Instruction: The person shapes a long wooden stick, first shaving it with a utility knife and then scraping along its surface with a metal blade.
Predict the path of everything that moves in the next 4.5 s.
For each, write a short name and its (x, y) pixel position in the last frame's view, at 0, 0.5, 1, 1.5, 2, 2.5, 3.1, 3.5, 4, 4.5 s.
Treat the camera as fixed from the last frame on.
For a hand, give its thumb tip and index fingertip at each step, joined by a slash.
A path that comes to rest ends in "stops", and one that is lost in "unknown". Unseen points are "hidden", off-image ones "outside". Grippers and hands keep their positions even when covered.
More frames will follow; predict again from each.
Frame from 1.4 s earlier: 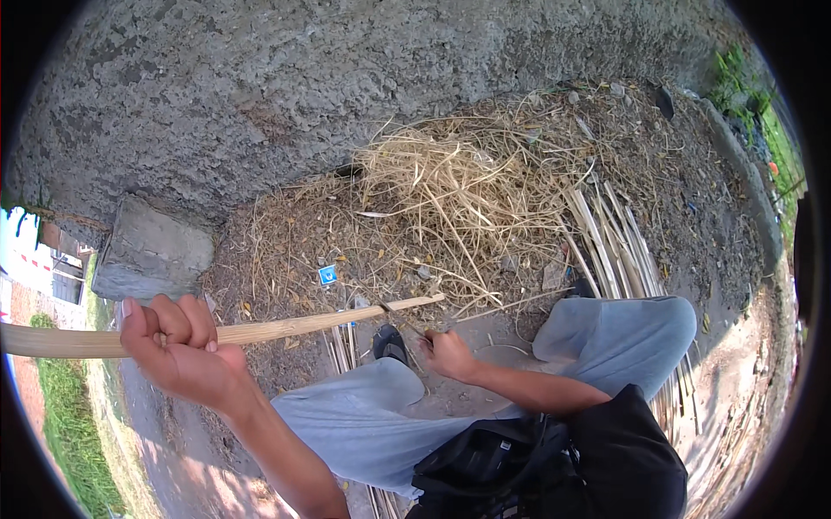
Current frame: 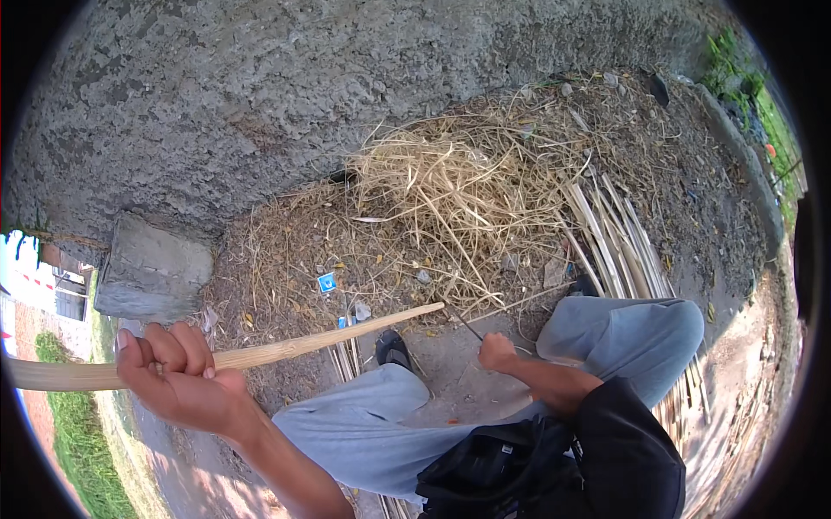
long flat wooden stick: (240, 358) (248, 344) (214, 379) (244, 396) (257, 395) (266, 400) (260, 396) (235, 387) (212, 378) (233, 400)
long metal knife: (467, 326) (476, 334) (473, 320) (401, 286) (428, 344) (431, 328) (460, 333) (467, 338) (472, 323) (478, 328)
left hand: (118, 332)/(160, 379) (113, 316)/(149, 366) (77, 363)/(125, 374) (111, 410)/(158, 409) (129, 404)/(162, 425) (132, 418)/(161, 433) (139, 401)/(168, 426) (127, 379)/(151, 405) (104, 361)/(125, 382) unknown
right hand: (482, 352)/(487, 349) (489, 355)/(493, 351) (484, 349)/(490, 355) (434, 327)/(442, 324) (440, 356)/(441, 356) (453, 361)/(462, 361) (478, 362)/(485, 362) (484, 360)/(490, 360) (493, 342)/(497, 336) (507, 351)/(508, 346)

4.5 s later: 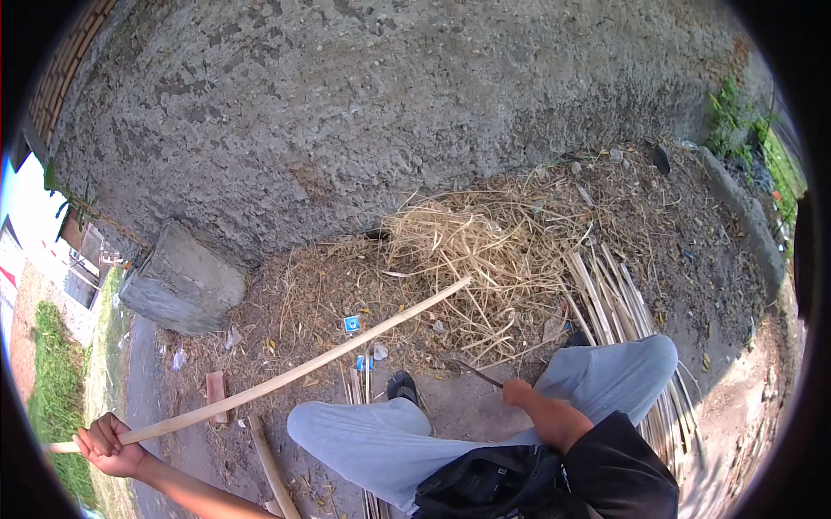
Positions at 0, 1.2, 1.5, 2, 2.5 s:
long flat wooden stick: (266, 387) (377, 369) (398, 363) (409, 373) (437, 317)
left hand: (75, 435)/(96, 452) (187, 435)/(198, 442) (206, 426)/(214, 435) (224, 437)/(231, 448) (246, 344)/(224, 333)
right hand: (506, 397)/(508, 393) (582, 483)/(588, 484) (635, 416)/(637, 417) (589, 253)/(570, 234) (564, 233)/(557, 233)

